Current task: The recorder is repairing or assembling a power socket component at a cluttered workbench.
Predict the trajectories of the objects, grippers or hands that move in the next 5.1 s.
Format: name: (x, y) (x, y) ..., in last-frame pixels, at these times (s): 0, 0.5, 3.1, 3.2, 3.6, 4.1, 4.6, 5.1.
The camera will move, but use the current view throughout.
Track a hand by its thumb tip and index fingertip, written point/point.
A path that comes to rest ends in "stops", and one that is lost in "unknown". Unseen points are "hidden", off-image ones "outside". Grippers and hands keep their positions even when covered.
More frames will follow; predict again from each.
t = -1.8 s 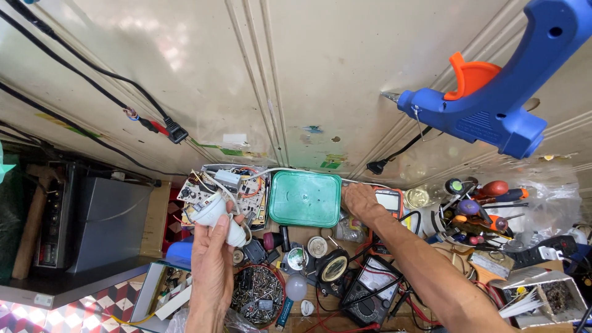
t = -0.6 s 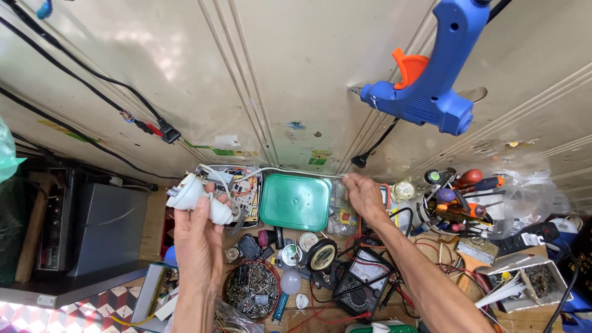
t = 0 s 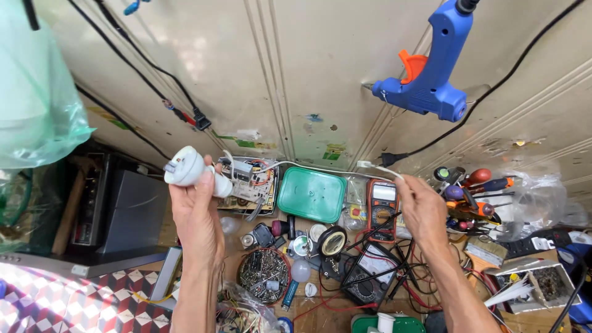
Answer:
white LED bulb in corded lamp holder: (195, 172) (151, 210) hidden outside outside (393, 331) (409, 332) (412, 330)
white cord with plug: (368, 166) (399, 236) outside (560, 249) (525, 227) (525, 229) (512, 231) (512, 226)
left hand: (208, 176)/(190, 156) (139, 230)/(155, 180) unknown
right hand: (399, 181)/(398, 177) (448, 240)/(443, 235) outside (568, 260)/(570, 243) (535, 239)/(526, 237) (534, 240)/(524, 240) (522, 236)/(514, 236) (524, 236)/(514, 235)

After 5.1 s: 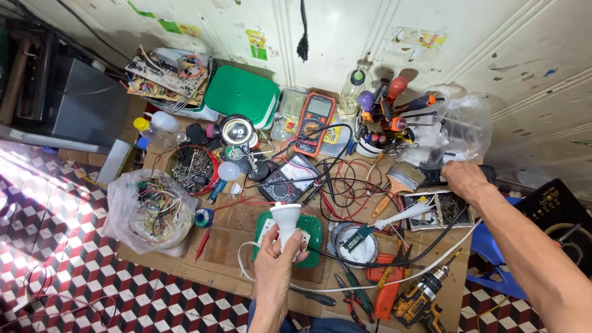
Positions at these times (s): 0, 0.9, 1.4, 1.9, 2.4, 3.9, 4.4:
white LED bulb in corded lamp holder: (286, 223) (241, 248) (255, 245) (256, 242) (256, 242) (252, 242) (263, 246)
white cord with plug: (448, 167) (307, 238) (296, 228) (293, 236) (292, 234) (295, 234) (298, 242)
left hand: (296, 234)/(280, 225) (232, 282)/(228, 264) (238, 282)/(232, 262) (240, 279)/(233, 260) (241, 275)/(234, 258) (252, 262)/(242, 256) (259, 257)/(246, 254)
right hand: (455, 177)/(447, 176) (292, 263)/(301, 248) (277, 247)/(282, 236) (273, 251)/(280, 245) (273, 250)/(280, 246) (277, 248)/(284, 244) (285, 254)/(284, 246)

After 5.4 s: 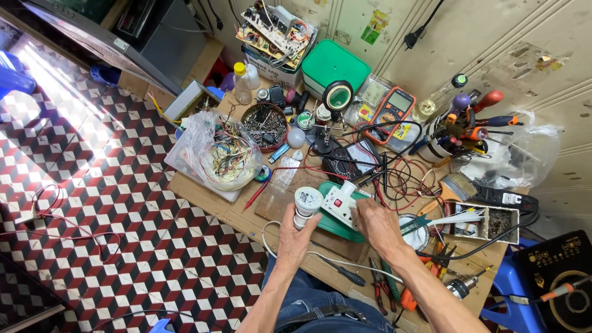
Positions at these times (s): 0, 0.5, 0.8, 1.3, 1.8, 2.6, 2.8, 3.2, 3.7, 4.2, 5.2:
white LED bulb in corded lamp holder: (306, 204) (282, 171) (296, 177) (304, 196) stops
white power socket box with red switch: (341, 207) (349, 210) (349, 210) (349, 210) (349, 210) (349, 207) (349, 208) (350, 208) (356, 206) (357, 212) (350, 212)
clear incandescent bulb: hidden hidden hidden (384, 95) (390, 166) (374, 168) (373, 168) (380, 184) (391, 186) (395, 191) (390, 188)
left hand: (319, 216)/(309, 206) (292, 171)/(280, 160) (298, 171)/(290, 164) (302, 189)/(294, 174) (295, 202)/(287, 179) (341, 214)/(328, 207) (337, 213)/(330, 207) (329, 207)/(333, 201) (348, 218)/(335, 197) (350, 218)/(344, 199) (342, 209)/(344, 199)
right hand: (355, 211)/(363, 212) (387, 124)/(393, 122) (357, 107)/(368, 95) (376, 102)/(400, 94) (394, 169)/(402, 154) (381, 162)/(382, 154) (379, 164)/(381, 154) (392, 178)/(390, 171) (399, 182)/(400, 166) (402, 183)/(402, 170) (398, 192)/(395, 174)

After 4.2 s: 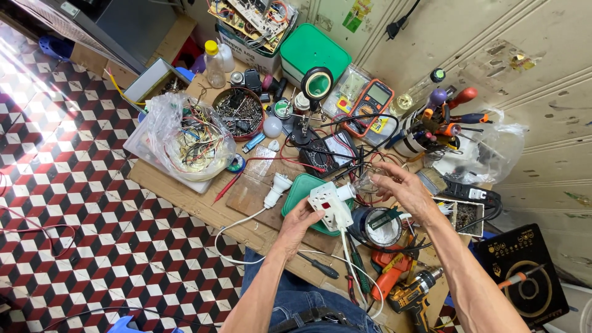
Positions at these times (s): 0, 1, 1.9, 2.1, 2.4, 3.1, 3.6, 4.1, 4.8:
left hand: (322, 213)/(317, 194) (315, 204)/(317, 194) stops
right hand: (374, 179)/(374, 165) (370, 188)/(367, 169) (372, 177)/(374, 176) (378, 176)/(376, 185) (372, 178)/(375, 192) (375, 177)/(373, 177) (373, 180)/(376, 174) (371, 185)/(373, 170) (371, 182)/(370, 174)

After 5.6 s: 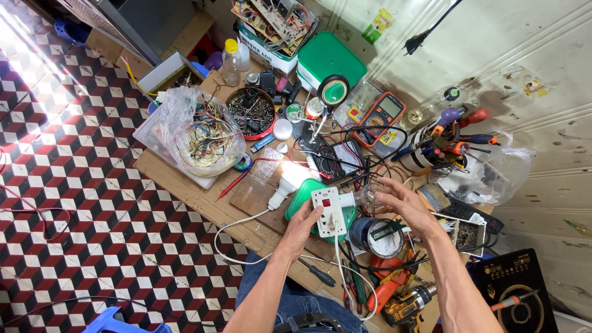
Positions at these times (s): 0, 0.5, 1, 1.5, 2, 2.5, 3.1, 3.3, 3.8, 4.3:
white LED bulb in corded lamp holder: (285, 188) (285, 188) (285, 188) (285, 188) (285, 188) (291, 183) (288, 179) (287, 173) (304, 144) (356, 119)
white cord with plug: (334, 222) (334, 222) (334, 222) (334, 222) (334, 222) (356, 208) (345, 197) stops
white power socket box with red switch: (328, 212) (328, 210) (329, 209) (329, 209) (332, 202) (338, 201) (333, 199) (329, 198) (330, 196) (327, 192)
clear incandescent bulb: (370, 197) (369, 192) (368, 190) (368, 188) (361, 177) (359, 169) stops
left hand: (321, 208)/(320, 196) (321, 207)/(316, 196) (321, 208)/(317, 196) (323, 208)/(316, 196) (324, 203)/(312, 195) (284, 200)/(273, 192) (290, 193)/(278, 179) (287, 189)/(275, 175) (306, 158)/(293, 150) (354, 131)/(347, 140)
right hand: (380, 191)/(378, 179) (374, 187)/(372, 176) (371, 182)/(373, 177) (370, 178)/(374, 174) (374, 175)/(374, 170) (347, 210)/(360, 201) (344, 206)/(350, 202) (342, 205)/(349, 200) (343, 202)/(350, 198) (340, 196)/(348, 191)

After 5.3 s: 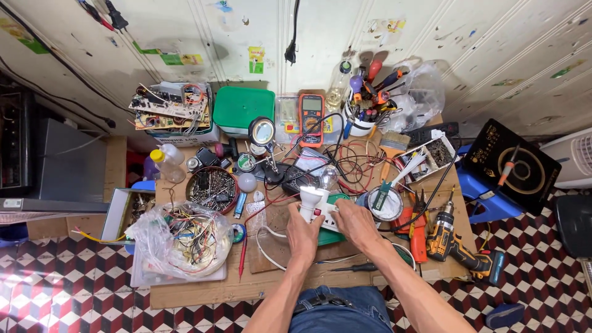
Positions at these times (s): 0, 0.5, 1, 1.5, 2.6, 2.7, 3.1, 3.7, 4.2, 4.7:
white LED bulb in corded lamp holder: (311, 201) (308, 206) (307, 207) (306, 206) (306, 205) (305, 206) (308, 205) (307, 201) (306, 200) (292, 201)
white cord with plug: (334, 210) (342, 218) (333, 224) (333, 219) (331, 220) (329, 219) (326, 218) (328, 215) (331, 217) (334, 216)
left hand: (323, 217)/(302, 205) (321, 219)/(300, 209) (317, 218)/(301, 209) (317, 218)/(301, 210) (315, 217)/(300, 209) (315, 217)/(300, 209) (316, 216)/(300, 208) (314, 212)/(300, 207) (314, 211)/(299, 206) (300, 211)/(285, 209)
right hand: (333, 212)/(341, 210) (338, 221)/(342, 215) (334, 229)/(337, 224) (334, 228)/(335, 224) (334, 229)/(336, 223) (335, 231)/(335, 225) (331, 230)/(334, 226) (330, 226)/(332, 219) stops

